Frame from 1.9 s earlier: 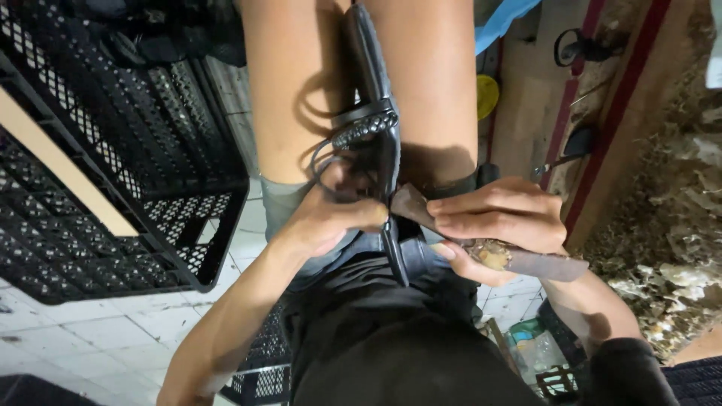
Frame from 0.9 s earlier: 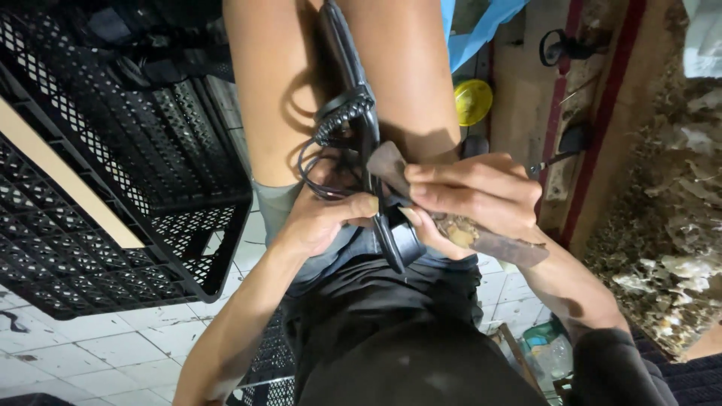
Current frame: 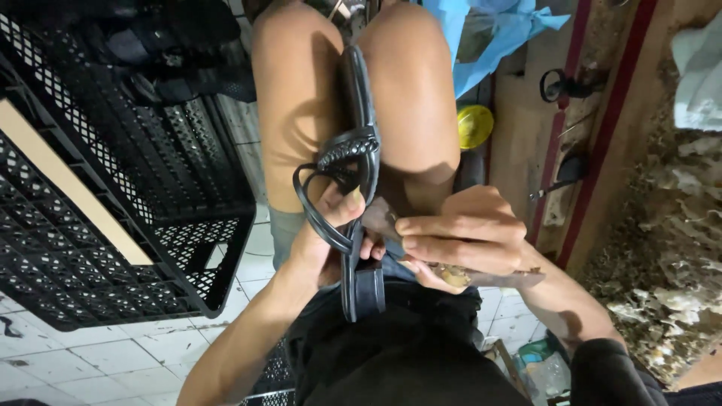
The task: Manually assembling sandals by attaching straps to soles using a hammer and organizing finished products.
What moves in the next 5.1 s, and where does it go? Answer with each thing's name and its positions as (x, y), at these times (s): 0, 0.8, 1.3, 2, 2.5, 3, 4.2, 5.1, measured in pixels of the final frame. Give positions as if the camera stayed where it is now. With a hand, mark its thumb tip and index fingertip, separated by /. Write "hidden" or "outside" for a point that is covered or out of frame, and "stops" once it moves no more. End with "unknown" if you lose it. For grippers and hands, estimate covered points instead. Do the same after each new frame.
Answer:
black strappy heeled sandal: (357, 175) (342, 178) (303, 135) (342, 167) (345, 135) (340, 153) (365, 140) (365, 140)
hammer with black handle: (457, 265) (479, 115) (463, 21) outside stops
left hand: (361, 196)/(374, 184) (346, 210)/(357, 204) (332, 224)/(296, 173) (323, 200)/(305, 155) (299, 117)/(276, 96) (280, 85)/(231, 15) outside outside
right hand: (412, 251)/(405, 247) (434, 111)/(444, 101) unknown

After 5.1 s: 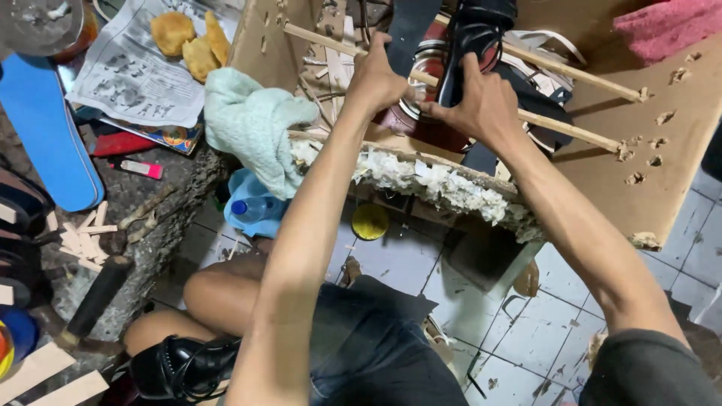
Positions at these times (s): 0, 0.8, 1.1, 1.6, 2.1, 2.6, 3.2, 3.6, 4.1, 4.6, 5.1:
black strappy sandal upper: (474, 39) (470, 59) (470, 59) (470, 59) (470, 59) (470, 59) (470, 59) (470, 59) (470, 59) (470, 59) (477, 35)
black strappy sandal upper: hidden hidden outside outside outside outside (50, 212) (352, 88) (541, 62) stops
black heeled outsole: hidden hidden hidden hidden hidden hidden (6, 268) (278, 131) (387, 25) (369, 19) (365, 15)
left hand: (414, 94)/(388, 39) (358, 81)/(362, 45) (98, 195)/(66, 142) outside outside outside (39, 314)/outside (271, 183)/(259, 143) (404, 31)/(386, 13) (379, 67)/(338, 39) (358, 69)/(332, 32)
right hand: (418, 101)/(465, 73) (368, 85)/(364, 76) (93, 235)/(90, 211) outside outside outside (87, 347)/(83, 306) (324, 247)/(340, 157) (509, 108)/(553, 77) (485, 112)/(530, 93) (422, 124)/(430, 67)

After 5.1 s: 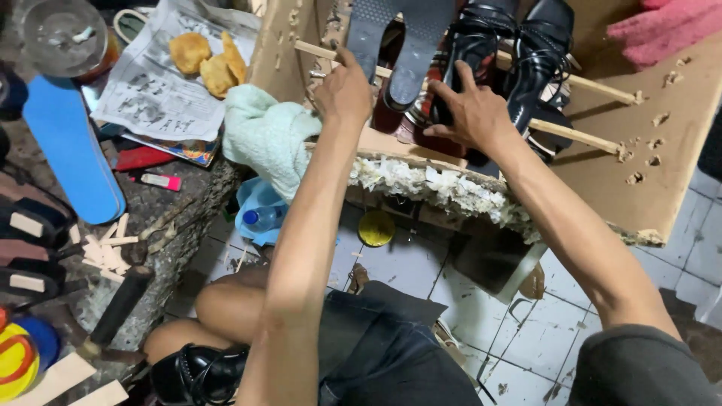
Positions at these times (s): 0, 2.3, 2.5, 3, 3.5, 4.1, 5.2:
black strappy heeled sandal: (209, 374) (209, 374) (209, 374) (220, 387) (222, 405) (284, 393) outside
black strappy sandal upper: (474, 47) (331, 191) (331, 191) hidden hidden hidden hidden
black heeled outsole: (368, 32) (316, 97) (316, 97) hidden hidden hidden hidden
left hand: (362, 82)/(337, 48) (239, 369)/(219, 335) outside/(226, 402) outside outside outside outside
right hand: (425, 132)/(431, 79) (181, 364)/(154, 325) outside/(179, 377) outside/(200, 378) outside/(204, 395) (257, 405)/(257, 393) outside

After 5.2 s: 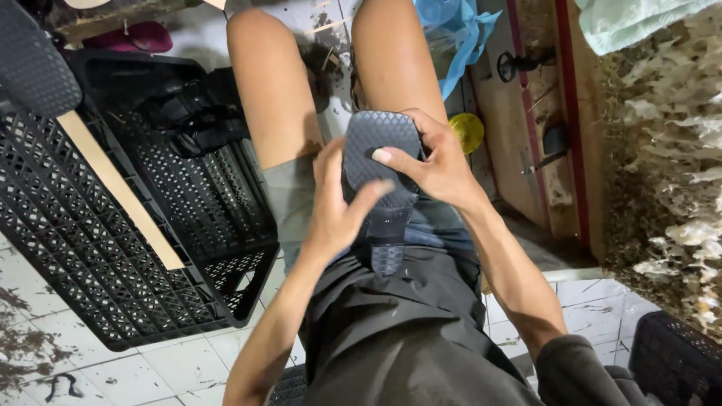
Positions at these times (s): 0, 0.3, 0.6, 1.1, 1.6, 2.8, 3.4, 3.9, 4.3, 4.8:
black strappy heeled sandal: (384, 186) (386, 184) (356, 158) (358, 151) (351, 126) (265, 149) (245, 126) (231, 189) (281, 145) (334, 176)
left hand: (386, 185)/(348, 143) (392, 222)/(374, 208) (372, 197)/(369, 187) (361, 191)/(365, 196) (369, 232)/(356, 201) (357, 210)/(323, 158) (324, 214)/(316, 151) (315, 276)/(300, 214) (286, 203)/(324, 188) (327, 221)/(351, 199)
right hand: (374, 146)/(382, 125) (383, 144)/(391, 122) (390, 167)/(417, 132) (369, 199)/(395, 196) (391, 218)/(424, 163) (373, 243)/(378, 178) (345, 265)/(357, 210) (342, 286)/(351, 268) (341, 282)/(349, 250) (352, 199)/(358, 163)

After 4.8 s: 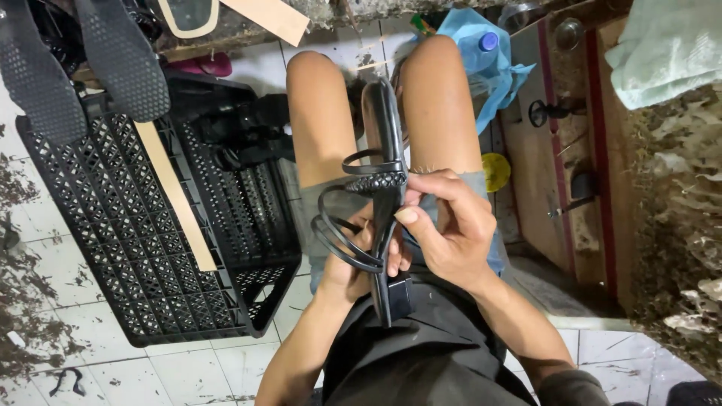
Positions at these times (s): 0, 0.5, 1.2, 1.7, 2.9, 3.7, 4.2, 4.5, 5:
black strappy heeled sandal: (381, 192) (410, 233) (343, 166) (353, 160) (381, 76) (362, 78) (353, 68) (249, 18) outside
left hand: (372, 231)/(394, 213) (391, 296)/(360, 190) (312, 137)/(317, 138) (315, 174)/(319, 127) (377, 167)/(373, 158) (357, 158)/(354, 169) (358, 153)/(355, 152) (263, 90)/(259, 81) (233, 15)/outside
right hand: (403, 209)/(411, 179) (467, 234)/(438, 206) (387, 253)/(380, 181) (364, 198)/(382, 201) (374, 145)/(372, 145) (367, 160)/(370, 148) (371, 151)/(375, 120) (362, 153)/(358, 116) (340, 163)/(332, 142)

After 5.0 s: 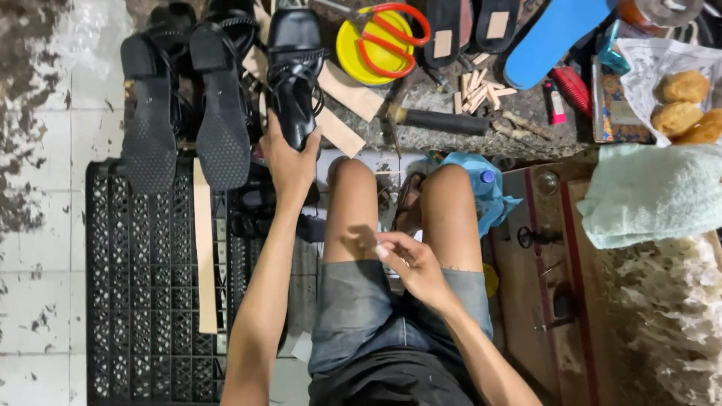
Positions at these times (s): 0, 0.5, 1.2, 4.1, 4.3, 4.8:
black strappy heeled sandal: (294, 77) (271, 84) stops
left hand: (319, 134)/(267, 110) (247, 156)/(238, 140) (200, 152)/(176, 142) outside outside (145, 96)/(148, 88)
right hand: (379, 252)/(375, 234) (257, 158)/(248, 141) (188, 87)/(232, 50) unknown

